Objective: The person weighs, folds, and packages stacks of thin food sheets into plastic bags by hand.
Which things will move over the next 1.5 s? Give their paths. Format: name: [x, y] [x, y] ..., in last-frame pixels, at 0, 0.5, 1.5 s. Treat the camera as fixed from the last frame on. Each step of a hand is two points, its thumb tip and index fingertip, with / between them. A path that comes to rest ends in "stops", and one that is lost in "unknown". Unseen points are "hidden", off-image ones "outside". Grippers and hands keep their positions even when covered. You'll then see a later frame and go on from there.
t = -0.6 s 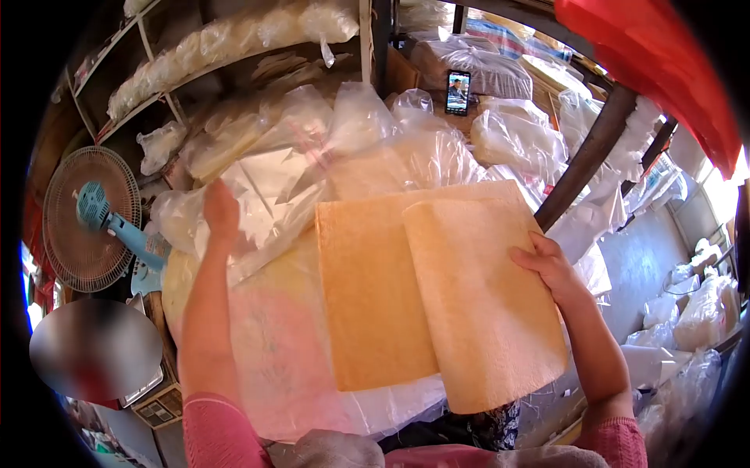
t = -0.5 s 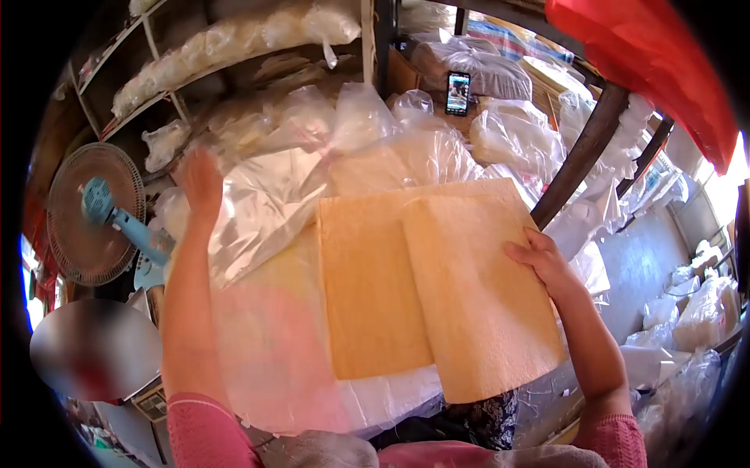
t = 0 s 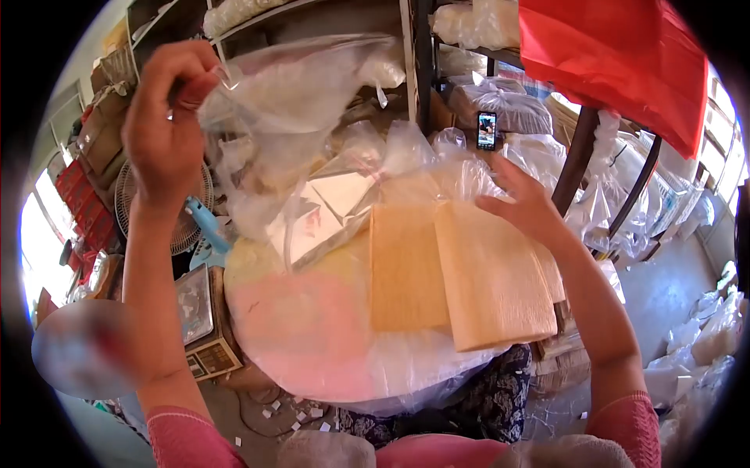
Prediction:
clear plastic bag: [287, 111] [390, 246] [439, 275]
left hand: [203, 77]/[204, 70] [301, 203]/[296, 208] [447, 312]/[434, 283]
right hand: [479, 204]/[500, 157] [483, 226]/[474, 230] [469, 271]/[465, 279]

